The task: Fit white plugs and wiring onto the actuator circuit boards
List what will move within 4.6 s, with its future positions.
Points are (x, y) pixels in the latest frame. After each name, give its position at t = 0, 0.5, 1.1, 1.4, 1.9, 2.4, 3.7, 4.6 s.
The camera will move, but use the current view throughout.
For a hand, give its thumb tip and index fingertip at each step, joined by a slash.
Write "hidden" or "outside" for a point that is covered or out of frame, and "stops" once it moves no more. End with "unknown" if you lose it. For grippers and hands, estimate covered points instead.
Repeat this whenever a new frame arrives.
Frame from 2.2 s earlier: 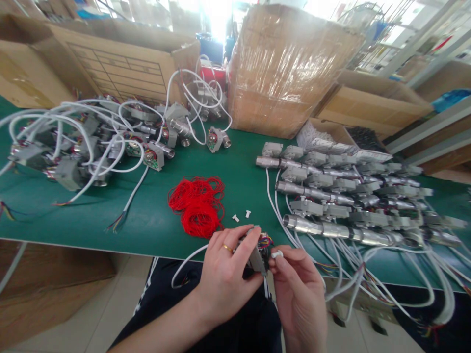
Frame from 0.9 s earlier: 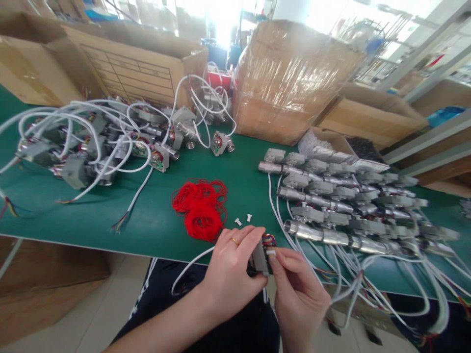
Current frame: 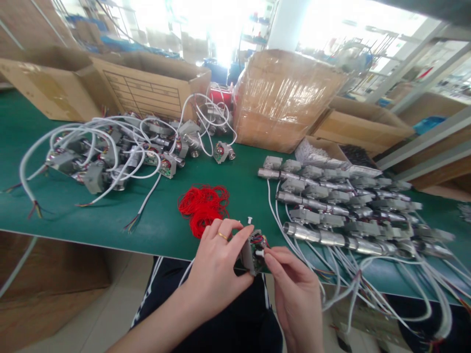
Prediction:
grey valve actuator with white cable: (253, 252) (254, 253) (255, 263) (246, 259) (244, 262) (246, 272) (250, 272) (251, 268)
small white plastic plug: (260, 253) (261, 254) (261, 263) (245, 258) (242, 267) (242, 278) (249, 278) (251, 271)
thin red rubber sealing ring: hidden hidden hidden hidden hidden hidden (221, 225) (216, 212)
left hand: (244, 257)/(254, 230) (249, 257)/(260, 237) (249, 273)/(260, 247) (236, 273)/(244, 232) (240, 267)/(246, 242) (243, 282)/(247, 256) (244, 300)/(253, 250) (250, 297)/(254, 249)
right hand: (265, 255)/(266, 257) (265, 256)/(268, 261) (262, 261)/(264, 246) (241, 256)/(239, 242) (240, 265)/(239, 243) (242, 281)/(241, 256) (228, 217)/(222, 222) (216, 205)/(218, 210)

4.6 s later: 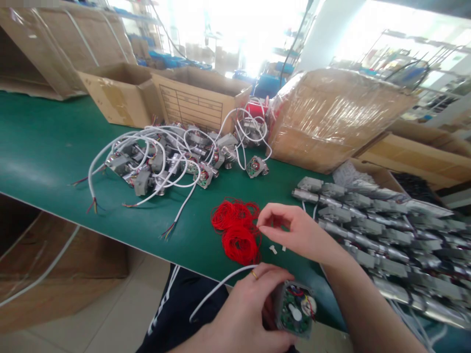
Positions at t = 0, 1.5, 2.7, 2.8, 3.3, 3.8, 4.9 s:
grey valve actuator with white cable: (294, 308) (300, 305) (300, 306) (301, 307) (299, 306) (300, 302) (296, 298)
small white plastic plug: (295, 313) (297, 305) (298, 307) (298, 307) (297, 306) (296, 299) (293, 296)
thin red rubber sealing ring: (258, 235) (302, 306) (300, 304) (300, 305) (299, 304) (299, 301) (296, 297)
left hand: (294, 346)/(299, 285) (291, 291)/(297, 276) (291, 280)/(297, 281) (292, 281)/(297, 282) (291, 278)/(298, 278) (294, 277)/(296, 276) (297, 318)/(289, 264)
right hand: (259, 228)/(260, 233) (315, 286)/(315, 303) (293, 272)/(296, 279) (293, 274)/(297, 279) (304, 281)/(312, 284) (313, 287)/(307, 278) (300, 321)/(293, 281)

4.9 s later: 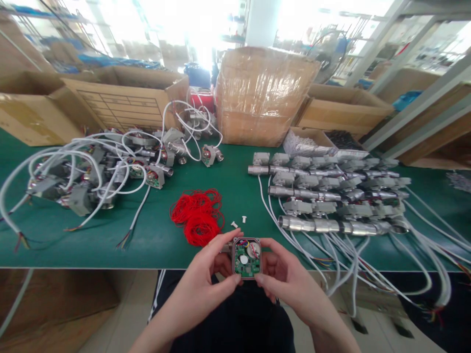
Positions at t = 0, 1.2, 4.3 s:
grey valve actuator with white cable: (247, 260) (300, 254) hidden
small white plastic plug: (244, 259) (265, 229) hidden
thin red rubber sealing ring: (247, 259) (275, 236) hidden
left hand: (243, 275)/(241, 234) (290, 253)/(268, 238) (195, 191)/(199, 193)
right hand: (249, 277)/(249, 247) (266, 291)/(289, 245) unknown

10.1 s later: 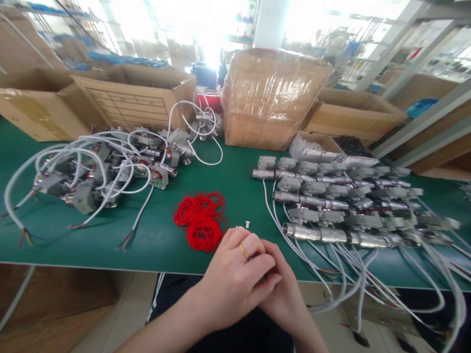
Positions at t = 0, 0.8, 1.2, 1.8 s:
grey valve actuator with white cable: (260, 271) (257, 269) (250, 267) (247, 267)
left hand: (276, 266)/(270, 275) (253, 266)/(265, 269) (252, 261)/(255, 261) (260, 287)/(248, 250)
right hand: (247, 274)/(249, 246) (240, 282)/(247, 246) (237, 280)/(245, 247) (240, 284)/(246, 246)

